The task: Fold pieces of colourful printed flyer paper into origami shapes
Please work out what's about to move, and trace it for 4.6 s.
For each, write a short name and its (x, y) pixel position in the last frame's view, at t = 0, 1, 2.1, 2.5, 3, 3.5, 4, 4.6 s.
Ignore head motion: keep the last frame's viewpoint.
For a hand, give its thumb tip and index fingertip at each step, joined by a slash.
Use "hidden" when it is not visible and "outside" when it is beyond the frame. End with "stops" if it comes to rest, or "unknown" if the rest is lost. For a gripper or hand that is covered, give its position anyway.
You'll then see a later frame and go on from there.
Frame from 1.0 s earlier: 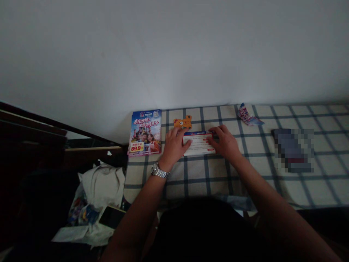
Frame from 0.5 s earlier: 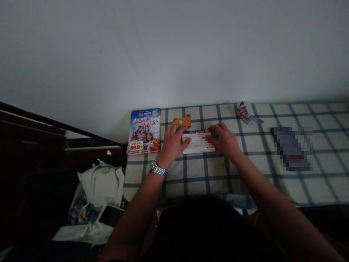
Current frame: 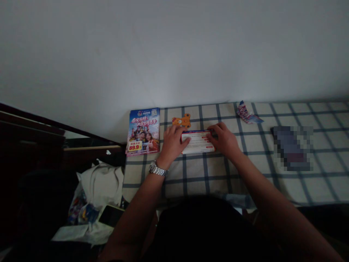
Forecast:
left hand: (188, 138)/(187, 130) (189, 138)/(187, 132) (188, 138)/(186, 133) (188, 138)/(186, 133) (188, 138)/(185, 133) (189, 138)/(186, 133) (188, 138)/(186, 133) (191, 139)/(193, 137)

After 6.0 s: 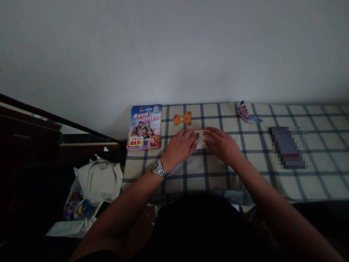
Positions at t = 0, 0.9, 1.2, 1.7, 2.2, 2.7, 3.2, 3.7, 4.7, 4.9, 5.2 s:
right hand: (207, 140)/(203, 133) (201, 145)/(201, 136) (200, 147)/(202, 136) (199, 148)/(202, 136) (199, 148)/(202, 136) (198, 149)/(201, 136) (199, 149)/(202, 136) (199, 149)/(202, 136) (202, 147)/(202, 136) stops

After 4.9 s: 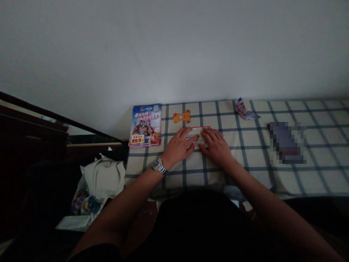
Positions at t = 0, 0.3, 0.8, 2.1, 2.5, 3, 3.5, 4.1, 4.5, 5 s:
left hand: (195, 145)/(198, 136) (195, 145)/(198, 136) (195, 145)/(198, 136) (192, 144)/(192, 135) (190, 144)/(192, 136) (196, 147)/(201, 140) (200, 149)/(203, 140) stops
right hand: (199, 144)/(200, 133) (200, 144)/(200, 133) (198, 147)/(200, 133) (207, 145)/(202, 139) (208, 145)/(203, 138) (209, 144)/(202, 138) (210, 143)/(204, 138) (208, 138)/(205, 137) (207, 134)/(206, 135) (206, 123)/(206, 124)

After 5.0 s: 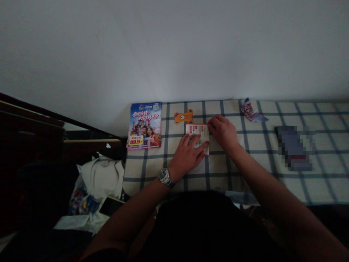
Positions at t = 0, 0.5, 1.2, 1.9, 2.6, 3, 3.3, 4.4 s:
left hand: (205, 152)/(209, 143) (205, 152)/(208, 143) (189, 131)/(191, 123) stops
right hand: (209, 124)/(209, 126) (209, 126)/(207, 123) (206, 132)/(204, 126) (206, 131)/(204, 126) (208, 139)/(203, 132) (208, 139)/(204, 130) (209, 139)/(204, 130) (205, 142)/(203, 128)

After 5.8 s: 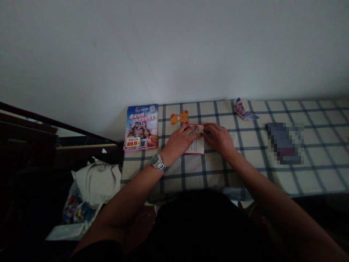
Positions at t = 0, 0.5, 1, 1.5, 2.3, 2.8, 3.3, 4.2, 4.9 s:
right hand: (205, 134)/(203, 132) (206, 128)/(204, 129) (206, 126)/(204, 126) (206, 126)/(204, 126) (206, 124)/(205, 125) (205, 137)/(204, 137) (205, 144)/(203, 139) (205, 154)/(202, 141) (205, 156)/(202, 148)

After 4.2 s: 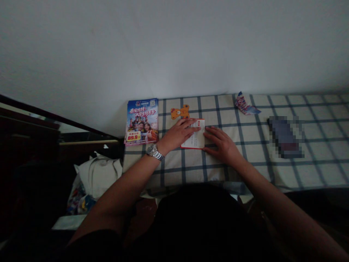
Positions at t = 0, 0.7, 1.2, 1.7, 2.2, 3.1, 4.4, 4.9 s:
left hand: (192, 133)/(200, 129) (191, 133)/(199, 129) (191, 146)/(196, 141) (192, 151)/(195, 146) (192, 148)/(196, 144) (189, 133)/(192, 126) (188, 128)/(190, 121) (189, 128)/(188, 123)
right hand: (204, 148)/(202, 135) (205, 150)/(202, 143) (205, 150)/(202, 143) (205, 150)/(202, 143) (206, 150)/(202, 143) (206, 134)/(206, 135) (203, 126)/(202, 121) (202, 127)/(202, 123)

